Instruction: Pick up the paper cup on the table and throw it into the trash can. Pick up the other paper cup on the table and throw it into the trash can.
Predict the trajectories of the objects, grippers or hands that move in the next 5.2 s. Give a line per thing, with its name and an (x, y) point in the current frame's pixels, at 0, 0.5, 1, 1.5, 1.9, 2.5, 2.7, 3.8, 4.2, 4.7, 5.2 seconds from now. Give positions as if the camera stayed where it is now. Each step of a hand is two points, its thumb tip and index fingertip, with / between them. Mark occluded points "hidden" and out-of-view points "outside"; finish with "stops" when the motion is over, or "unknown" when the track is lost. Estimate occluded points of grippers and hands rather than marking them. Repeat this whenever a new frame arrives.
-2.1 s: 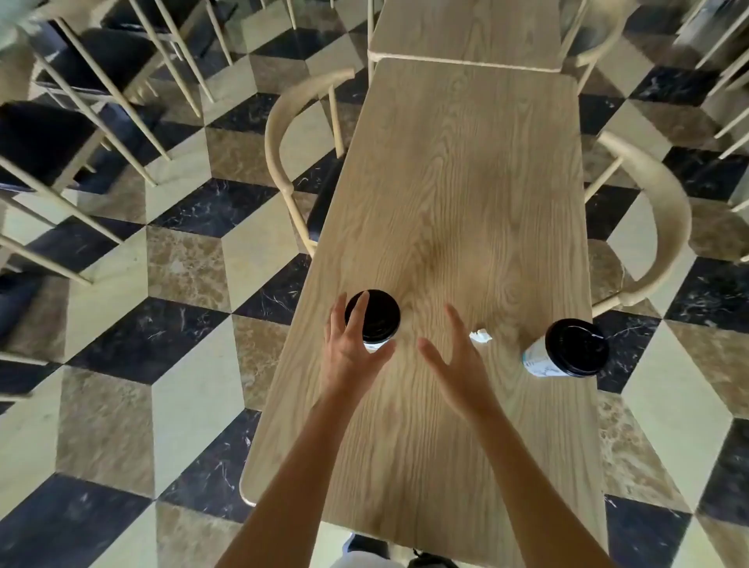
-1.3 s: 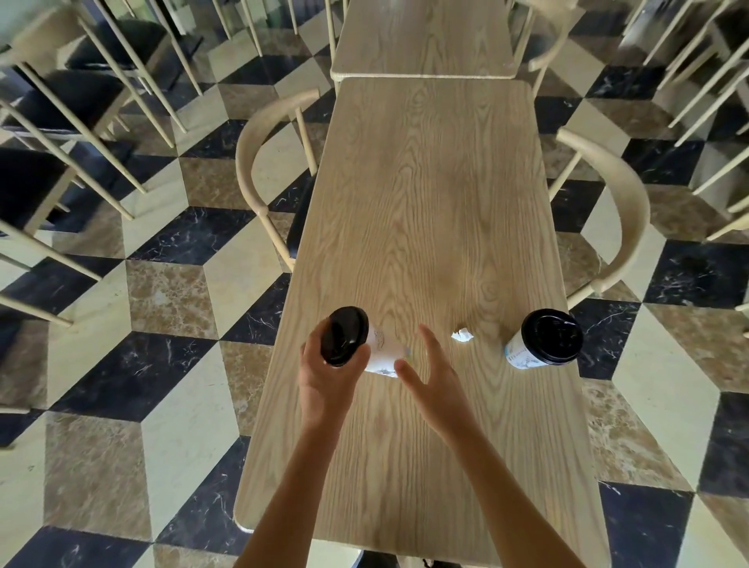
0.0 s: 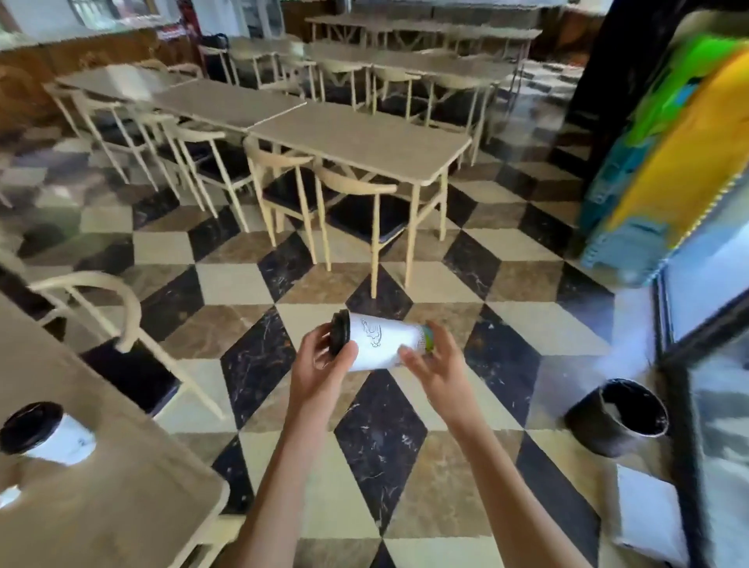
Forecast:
white paper cup with black lid: (380, 342) (655, 320) outside (726, 354) (655, 394) (628, 412) stops
left hand: (358, 347)/(344, 325) (654, 303)/(643, 279) outside (736, 325)/(733, 311) (673, 366)/(673, 357) (645, 388)/(637, 381) (652, 383)/(643, 375) outside (725, 131)/(685, 116) (518, 206)/(457, 199) (182, 444)/(71, 483)
right hand: (401, 343)/(422, 321) (695, 320)/(715, 319) outside outside (686, 388)/(696, 398) (654, 406)/(662, 417) (663, 403)/(668, 412) outside outside (526, 174)/(506, 144) (237, 334)/(210, 283)

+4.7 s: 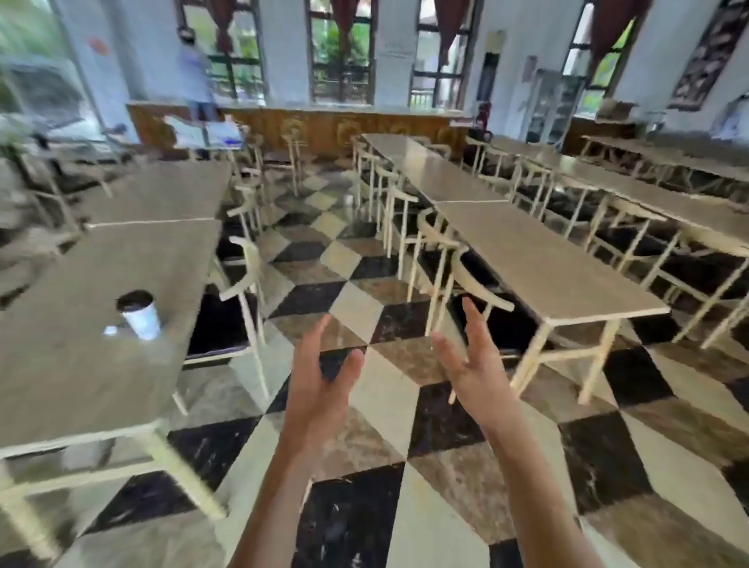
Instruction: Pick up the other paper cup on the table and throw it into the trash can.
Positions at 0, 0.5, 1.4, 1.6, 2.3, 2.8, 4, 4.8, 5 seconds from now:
white paper cup with black lid: (139, 315) (139, 315) (139, 315) (139, 315) (138, 306) (148, 276) (504, 490) outside outside
left hand: (360, 351)/(331, 309) (6, 324)/outside (116, 286)/(92, 277) (132, 294)/(112, 286) (143, 292)/(123, 284) (123, 247)/(118, 253) (486, 456)/(500, 433) outside outside
right hand: (431, 332)/(465, 296) (112, 297)/(147, 263) (140, 265)/(162, 257) (146, 277)/(166, 272) (155, 288)/(174, 286) (156, 264)/(176, 262) (517, 523)/(572, 544) outside outside

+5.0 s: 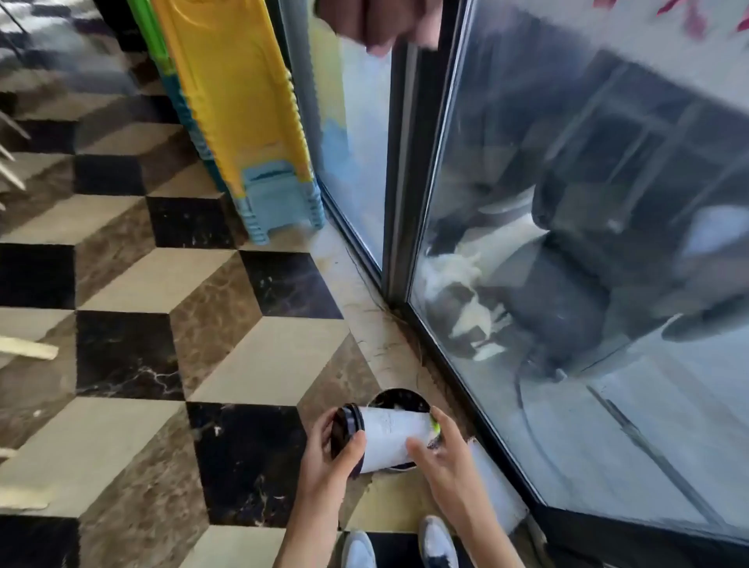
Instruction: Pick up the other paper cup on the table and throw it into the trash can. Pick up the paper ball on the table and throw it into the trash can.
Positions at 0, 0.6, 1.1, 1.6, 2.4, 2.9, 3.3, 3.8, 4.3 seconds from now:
left hand: (373, 441)/(348, 408) (385, 433)/(378, 426) (381, 407)/(367, 397) (300, 299)/(268, 271) unknown
right hand: (407, 440)/(427, 409) (407, 441)/(422, 430) (403, 409)/(417, 397) (344, 279)/(376, 246) unknown

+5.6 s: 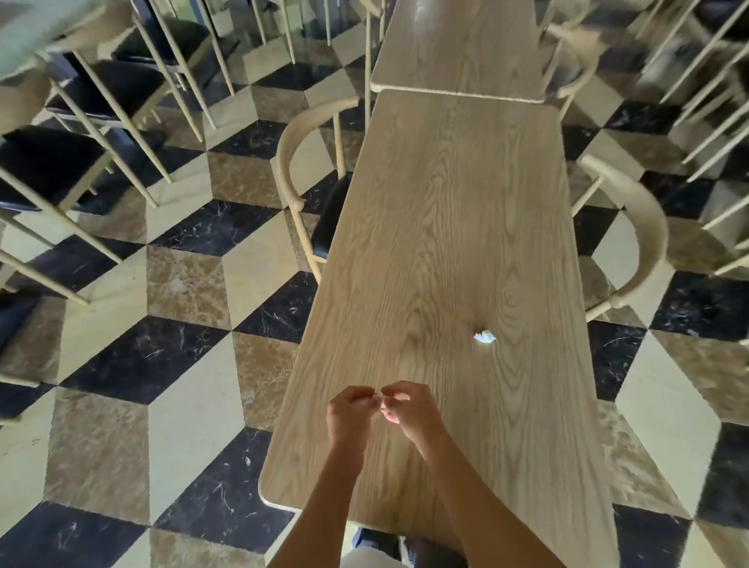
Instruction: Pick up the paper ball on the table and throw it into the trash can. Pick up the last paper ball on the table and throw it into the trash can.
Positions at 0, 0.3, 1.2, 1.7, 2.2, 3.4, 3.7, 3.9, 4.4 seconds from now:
crumpled white paper ball: (380, 402) (470, 423) outside hidden hidden outside hidden hidden hidden
left hand: (380, 406)/(379, 395) (474, 432)/(471, 422) outside unknown
right hand: (387, 405)/(383, 397) (477, 434)/(472, 427) outside unknown

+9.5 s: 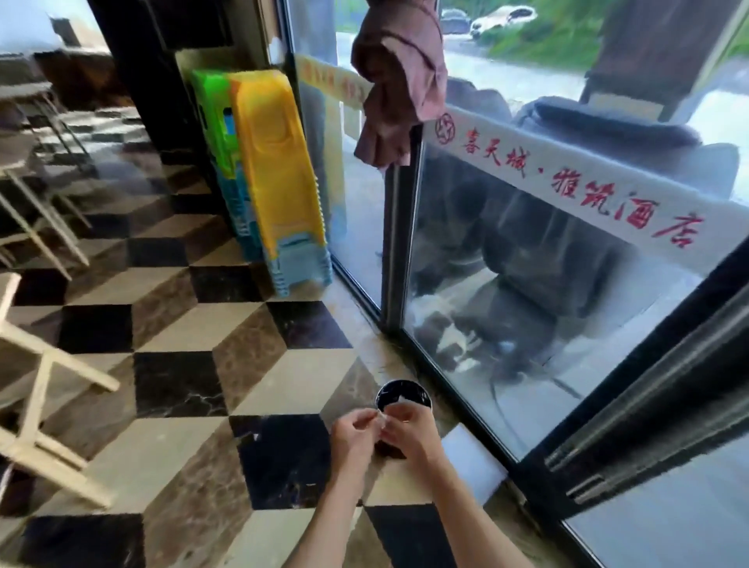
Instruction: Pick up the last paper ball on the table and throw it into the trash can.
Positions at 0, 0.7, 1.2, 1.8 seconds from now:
crumpled white paper ball: (382, 420) (431, 347) (417, 382) (413, 407)
left hand: (382, 424)/(381, 417) (432, 347)/(433, 340) (416, 379)/(418, 371) (411, 402)/(411, 401)
right hand: (381, 424)/(381, 430) (432, 347)/(432, 343) (420, 379)/(418, 377) (417, 406)/(415, 402)

